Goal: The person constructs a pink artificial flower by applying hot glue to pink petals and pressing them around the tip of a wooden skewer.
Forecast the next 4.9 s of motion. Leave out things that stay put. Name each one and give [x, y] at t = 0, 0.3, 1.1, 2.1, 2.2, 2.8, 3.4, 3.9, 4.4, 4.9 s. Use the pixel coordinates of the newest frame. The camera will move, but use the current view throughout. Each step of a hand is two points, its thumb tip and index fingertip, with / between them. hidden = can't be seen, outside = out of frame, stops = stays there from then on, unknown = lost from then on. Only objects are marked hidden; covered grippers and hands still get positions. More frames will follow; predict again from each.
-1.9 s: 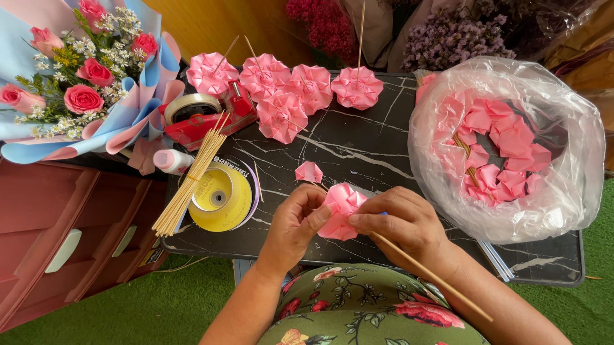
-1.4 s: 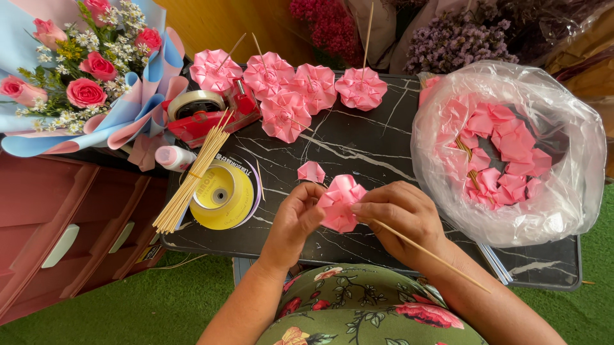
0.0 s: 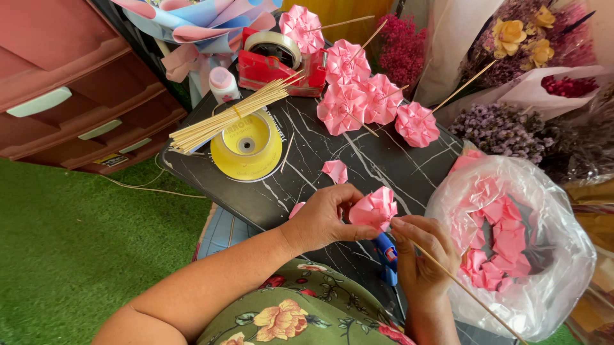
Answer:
pink ribbon flower on a wooden skewer: [374, 210] [373, 215] [407, 203] stops
blue hot glue gun: [386, 251] [386, 251] [386, 251] [394, 248] [398, 253] [390, 246] [399, 240] [405, 235] [381, 231] [395, 257]
pink ribbon petal: [335, 171] [335, 171] [341, 174] [340, 179] [339, 180] [351, 198] [351, 199] [349, 201] [336, 182] [346, 181]
left hand: [378, 235]/[368, 216] [373, 212]/[367, 212] [339, 165]/[342, 162] [337, 178]/[336, 176] [336, 186]/[331, 179] [344, 206]/[361, 193] [344, 208]/[362, 196] [345, 213]/[359, 197] [331, 184]/[339, 171] [343, 186]/[346, 170]
right hand: [399, 228]/[397, 223] [393, 233]/[388, 227] [421, 219]/[439, 204] [382, 263]/[387, 251] [385, 268]/[385, 257] [382, 262]/[374, 258] [389, 255]/[383, 255] [393, 249]/[391, 250] [374, 251]/[384, 234] [409, 205]/[413, 200]

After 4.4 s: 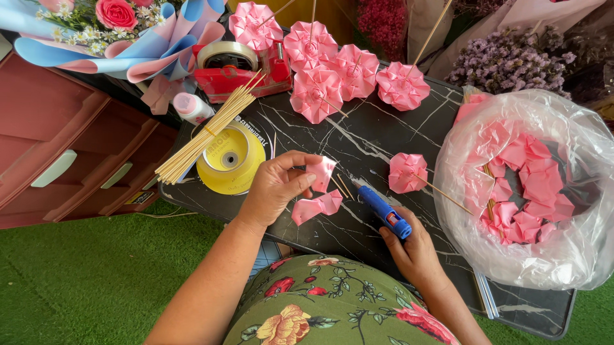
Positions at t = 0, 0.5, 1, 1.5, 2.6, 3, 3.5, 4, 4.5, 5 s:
pink ribbon flower on a wooden skewer: [408, 172] [406, 172] [378, 198] [376, 202] [371, 203] [370, 202] [380, 192] [375, 196] [371, 193] [376, 195]
blue hot glue gun: [384, 211] [397, 236] [397, 236] [397, 236] [397, 236] [397, 236] [397, 236] [397, 236] hidden hidden
pink ribbon petal: [321, 173] [330, 171] [362, 197] hidden hidden hidden hidden hidden hidden hidden
left hand: [314, 178]/[321, 162] [327, 177]/[325, 160] [359, 204]/[370, 209] [360, 214]/[362, 217] [361, 200]/[354, 181] [368, 196]/[363, 189] [383, 212]/[376, 202] [373, 199]/[372, 184] [368, 209]/[357, 193] [380, 230]/[367, 197]
right hand: [385, 231]/[392, 211] [409, 176]/[413, 169] [401, 201]/[391, 197] [397, 204]/[387, 199] [389, 218]/[381, 211] [384, 221]/[375, 214] [402, 210]/[393, 202] [386, 220]/[380, 210] [383, 218]/[378, 208] [392, 221]/[385, 210]

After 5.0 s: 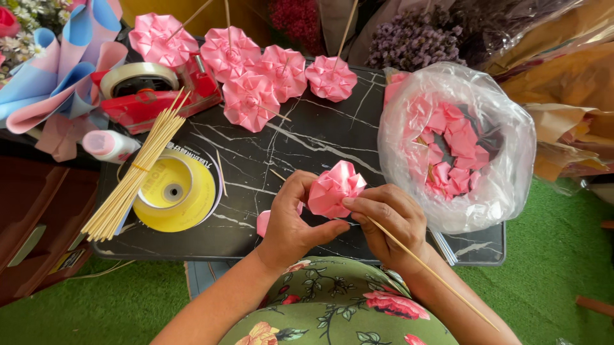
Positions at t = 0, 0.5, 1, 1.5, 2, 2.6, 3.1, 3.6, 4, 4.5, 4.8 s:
pink ribbon flower on a wooden skewer: [336, 191] [339, 189] [343, 193] [344, 192] [343, 186] [340, 186] [340, 191] [341, 188] [347, 190] [359, 156] [361, 150]
left hand: [347, 222]/[327, 194] [350, 216]/[331, 193] [337, 192]/[331, 194] [335, 190]/[330, 188] [350, 207]/[333, 199] [347, 210]/[331, 197] [333, 189]/[323, 196] [349, 206]/[336, 208] [333, 191]/[323, 192] [293, 190]/[294, 186] [299, 224]/[290, 209]
right hand: [357, 211]/[347, 203] [361, 210]/[351, 201] [361, 220]/[350, 211] [359, 220]/[348, 211] [363, 214]/[350, 203] [362, 206]/[353, 198] [362, 214]/[350, 202] [366, 208]/[353, 196] [370, 216]/[354, 205] [365, 151]/[364, 153] [373, 172]/[387, 142]

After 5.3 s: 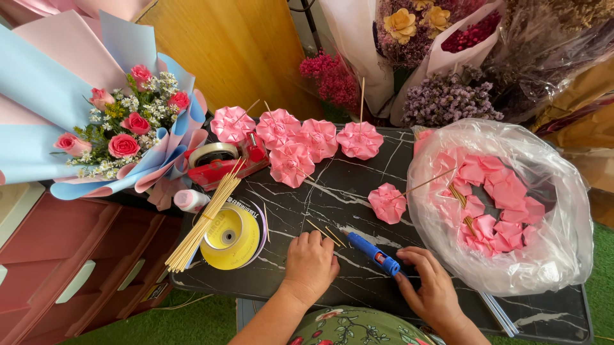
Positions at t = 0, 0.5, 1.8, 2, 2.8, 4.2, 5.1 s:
pink ribbon flower on a wooden skewer: [387, 203] [387, 203] [387, 203] [387, 203] [387, 203] [384, 204] [355, 244]
blue hot glue gun: [372, 253] [370, 257] [380, 264] [377, 265] [381, 259] stops
pink ribbon petal: [326, 247] [323, 241] [321, 239] [321, 241] [325, 250] [316, 237] [337, 249]
left hand: [332, 257]/[325, 251] [320, 248]/[318, 250] [317, 252]/[327, 234] [315, 256]/[327, 235] [320, 261]/[335, 242] [313, 243]/[310, 231] [340, 265]/[349, 262]
right hand: [398, 273]/[400, 254] [373, 277]/[386, 252] [385, 280]/[379, 269] [381, 282]/[377, 271] [386, 274]/[388, 267] [389, 200]/[392, 198] [373, 239]/[366, 239]

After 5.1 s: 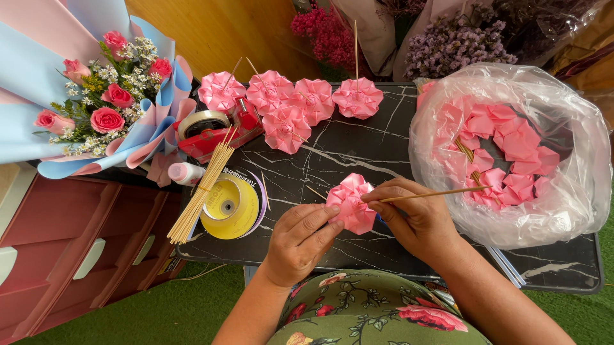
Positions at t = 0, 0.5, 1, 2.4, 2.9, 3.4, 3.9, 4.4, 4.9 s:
pink ribbon flower on a wooden skewer: [351, 203] [351, 204] [348, 209] [333, 202] [335, 199] [332, 200] [334, 202] [337, 195] [382, 170]
left hand: [338, 226]/[347, 222] [331, 228]/[345, 226] [354, 228]/[330, 198] [322, 211]/[319, 203] [335, 222]/[325, 205] [345, 221]/[336, 204] [331, 207]/[328, 210] [332, 199]/[329, 194] [307, 227]/[302, 213]
right hand: [371, 198]/[364, 198] [373, 206]/[366, 201] [369, 217]/[361, 215] [354, 221]/[347, 219] [355, 210]/[349, 208] [353, 213]/[345, 211] [349, 217]/[342, 215] [358, 213]/[347, 212] [395, 165]/[397, 165]

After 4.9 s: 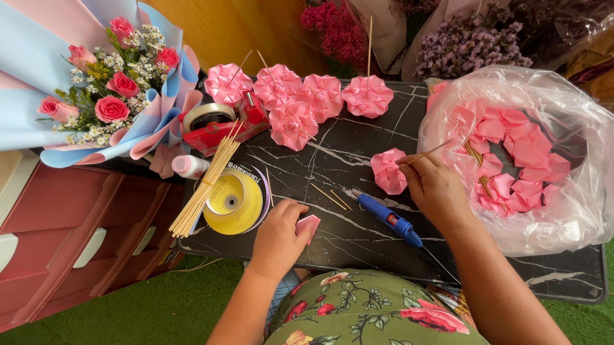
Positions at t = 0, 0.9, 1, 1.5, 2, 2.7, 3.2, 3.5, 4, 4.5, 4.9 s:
pink ribbon flower on a wooden skewer: [390, 171] [391, 168] [391, 168] [391, 168] [391, 168] [391, 168] [391, 168] [391, 168] [386, 169] [358, 200] [357, 206]
blue hot glue gun: [389, 218] [385, 216] [388, 220] [373, 236] [369, 236] [382, 224] [382, 214] [359, 225] [377, 238] stops
pink ribbon petal: [308, 227] [314, 206] [314, 205] [327, 203] [329, 203] [329, 206] [326, 207] [308, 202] [311, 198] [339, 207] hidden
left hand: [310, 225]/[306, 211] [313, 210]/[317, 197] [310, 206]/[318, 196] [316, 210]/[322, 196] [320, 212]/[325, 197] [320, 214]/[324, 198] [321, 216]/[321, 197] [302, 207]/[302, 194] [306, 208]/[305, 194] [334, 214]/[339, 214] [337, 212]/[343, 216]
right hand: [403, 165]/[405, 165] [382, 230]/[389, 218] [386, 235]/[388, 222] [373, 252]/[374, 237] [369, 252]/[373, 233] [381, 241]/[386, 227] [384, 228]/[387, 213] [361, 241]/[364, 221] [394, 165]/[401, 140] [368, 196]/[371, 196] [374, 202]/[365, 198]

